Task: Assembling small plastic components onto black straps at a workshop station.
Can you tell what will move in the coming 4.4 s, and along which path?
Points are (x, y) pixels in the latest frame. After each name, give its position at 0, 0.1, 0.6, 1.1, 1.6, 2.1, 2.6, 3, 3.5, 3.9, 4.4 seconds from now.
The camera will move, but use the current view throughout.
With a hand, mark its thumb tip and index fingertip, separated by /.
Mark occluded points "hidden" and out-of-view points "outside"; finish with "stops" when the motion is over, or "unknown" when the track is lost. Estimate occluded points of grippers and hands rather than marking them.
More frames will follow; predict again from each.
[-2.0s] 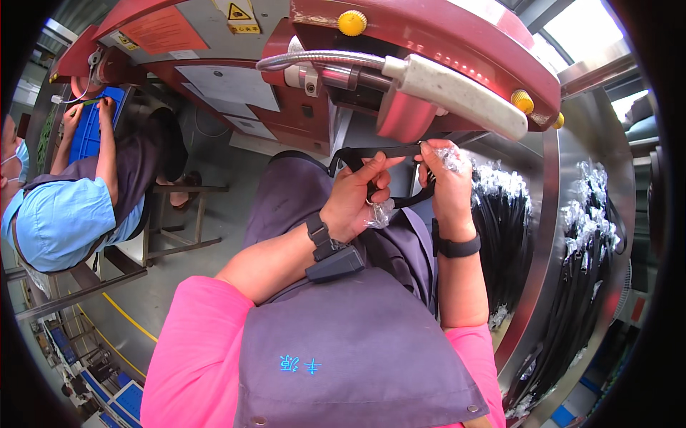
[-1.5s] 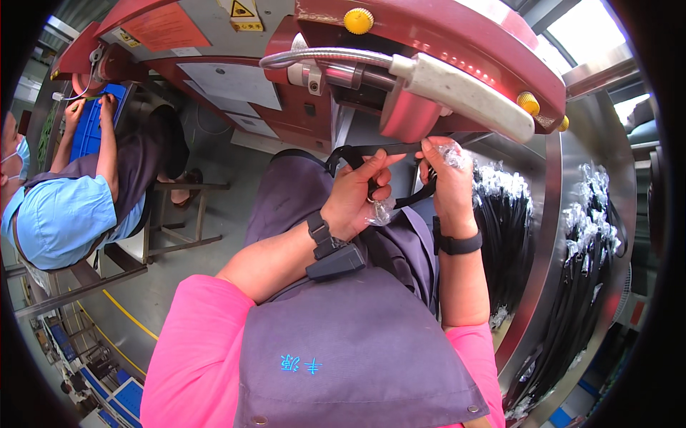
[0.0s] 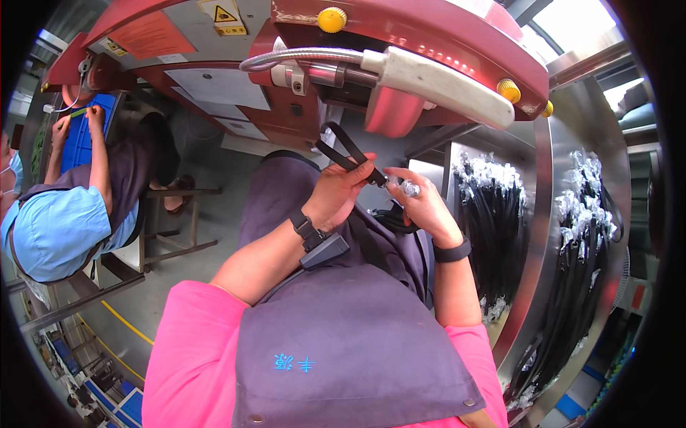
bunch of black straps with plastic-wrapped clasps: (364, 163) (363, 165) (364, 168) (373, 166) (373, 147) (373, 146) (374, 145) (381, 144) (372, 160) (374, 154) (371, 148)
left hand: (366, 163)/(372, 157) (365, 166)/(370, 160) (363, 164)/(368, 165) (370, 167)/(376, 166) (379, 152)/(392, 158) (379, 149)/(390, 154) (378, 147)/(385, 152) (390, 147)/(404, 157) (378, 162)/(385, 162) (377, 158)/(387, 163) (377, 150)/(390, 155)
right hand: (389, 189)/(388, 175) (390, 190)/(387, 186) (387, 188)/(381, 176) (402, 173)/(402, 168) (413, 146)/(410, 146) (412, 138)/(410, 138) (413, 136)/(410, 135) (424, 143)/(423, 139) (404, 179)/(408, 166) (410, 164)/(414, 161) (409, 142)/(410, 140)

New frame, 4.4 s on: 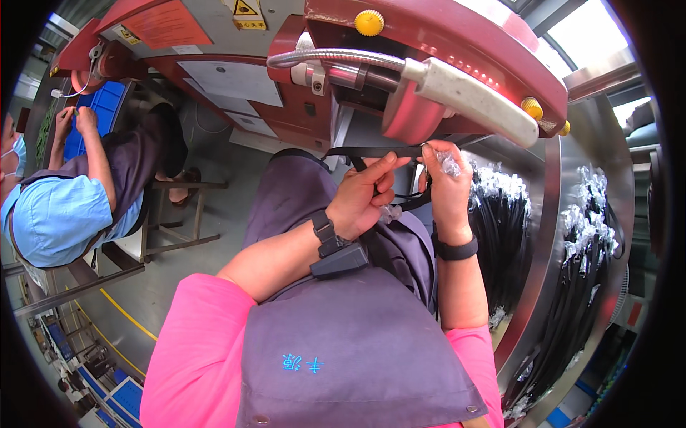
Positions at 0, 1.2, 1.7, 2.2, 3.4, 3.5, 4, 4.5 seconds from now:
bunch of black straps with plastic-wrapped clasps: (386, 152) (401, 168) (405, 173) (392, 154) (401, 171) (402, 173) (411, 223) (388, 169)
left hand: (391, 155)/(404, 161) (401, 173)/(410, 174) (396, 172)/(391, 188) (395, 156)/(408, 164) (405, 173)/(412, 179) (405, 175)/(412, 181) (377, 162)/(387, 167) (392, 174)/(401, 167)
right hand: (424, 148)/(424, 147) (444, 174)/(447, 169) (446, 181)/(452, 177) (431, 158)/(434, 157) (445, 164)/(452, 168) (448, 164)/(453, 168) (468, 170)/(463, 161) (413, 184)/(415, 174)

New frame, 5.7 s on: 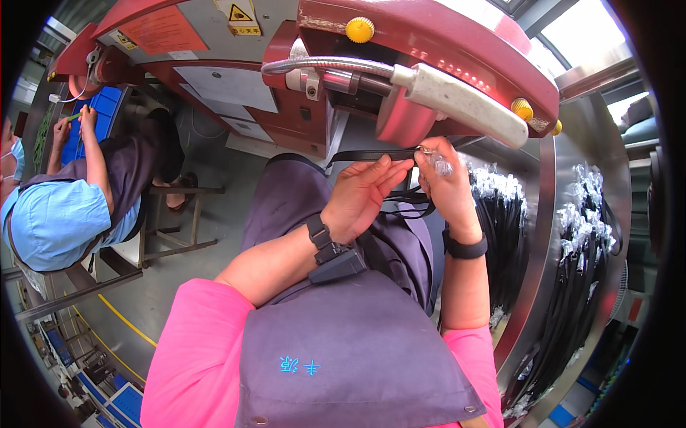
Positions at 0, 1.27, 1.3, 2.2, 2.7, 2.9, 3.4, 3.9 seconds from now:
bunch of black straps with plastic-wrapped clasps: (383, 155) (386, 153) (387, 155) (387, 162) (382, 153) (381, 153) (378, 151) (399, 171)
left hand: (383, 159)/(394, 161) (393, 158)/(405, 159) (394, 158)/(407, 161) (387, 166)/(399, 159) (383, 157)/(396, 159) (383, 156)/(395, 157) (385, 155)/(399, 157) (408, 177)/(421, 179)
right hand: (416, 156)/(420, 152) (424, 157)/(429, 149) (425, 159)/(430, 151) (419, 174)/(424, 167) (415, 155)/(420, 150) (415, 152)/(418, 148) (415, 148)/(418, 146) (439, 183)/(446, 173)

